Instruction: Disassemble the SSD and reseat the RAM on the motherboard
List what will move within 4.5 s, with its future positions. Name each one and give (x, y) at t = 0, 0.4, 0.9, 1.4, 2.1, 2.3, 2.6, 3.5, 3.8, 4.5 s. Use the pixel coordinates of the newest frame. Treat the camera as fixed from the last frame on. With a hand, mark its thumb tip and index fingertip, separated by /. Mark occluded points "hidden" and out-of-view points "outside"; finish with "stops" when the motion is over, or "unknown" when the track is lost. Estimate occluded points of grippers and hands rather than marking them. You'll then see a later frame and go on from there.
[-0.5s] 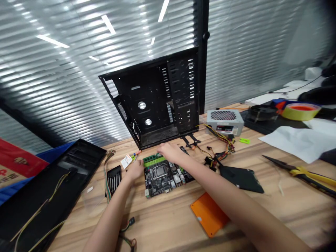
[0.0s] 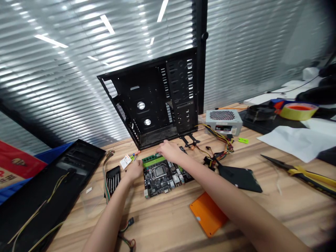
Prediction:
right hand: (161, 152)/(159, 155) (163, 151)/(157, 152) (166, 150)/(160, 153) stops

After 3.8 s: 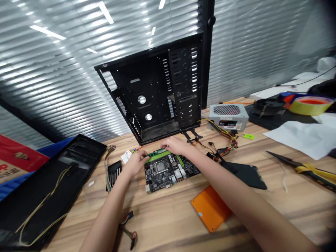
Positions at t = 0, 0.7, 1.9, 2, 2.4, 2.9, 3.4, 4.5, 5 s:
right hand: (167, 147)/(162, 149) (168, 147)/(161, 149) (168, 148)/(162, 151) (169, 148)/(162, 151) (168, 148)/(162, 150) (170, 143)/(165, 144) (174, 145)/(169, 148) (166, 143)/(171, 144) (167, 144)/(172, 147)

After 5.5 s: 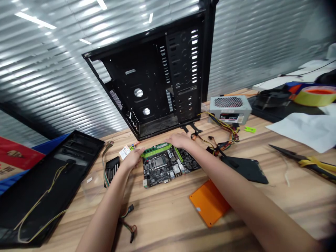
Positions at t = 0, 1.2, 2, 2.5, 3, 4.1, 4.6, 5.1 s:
green RAM stick: (156, 148) (156, 148) (155, 147) (156, 148) (155, 148) (161, 145) (154, 148) (147, 152)
left hand: (145, 147)/(143, 155) (144, 147)/(142, 155) (142, 146)/(143, 157) (141, 148)/(143, 154) (141, 148)/(142, 154) (162, 128)/(159, 130) (164, 135)/(161, 132) (165, 135)/(162, 134)

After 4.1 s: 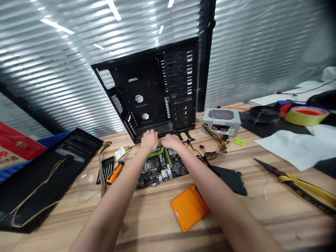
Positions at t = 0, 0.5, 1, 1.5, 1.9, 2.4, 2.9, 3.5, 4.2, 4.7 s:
green RAM stick: (154, 149) (148, 152) (141, 154) (142, 154) (152, 151) (142, 156) (153, 151) (154, 151) (155, 151) (150, 152)
left hand: (157, 133)/(155, 134) (159, 140)/(157, 137) stops
right hand: (163, 144)/(165, 145) (161, 143)/(162, 149) (160, 142)/(162, 147) (160, 142)/(161, 144) (157, 142)/(156, 142) (135, 145)/(139, 144) (137, 153)/(141, 148) (138, 151)/(141, 149) (135, 144)/(138, 146) (165, 140)/(165, 142)

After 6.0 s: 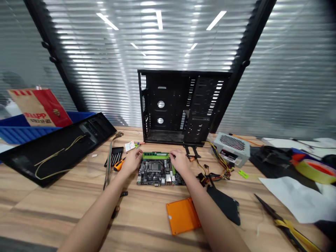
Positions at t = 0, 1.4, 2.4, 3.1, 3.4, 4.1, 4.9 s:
right hand: (172, 154)/(169, 155) (174, 149)/(180, 153) stops

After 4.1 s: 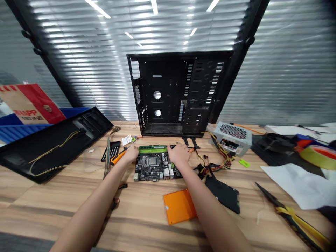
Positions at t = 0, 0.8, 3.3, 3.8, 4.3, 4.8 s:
right hand: (169, 146)/(180, 146) (169, 145)/(180, 146) (180, 138)/(176, 168) (183, 150)/(172, 178) (184, 124)/(172, 143) (169, 145)/(168, 145)

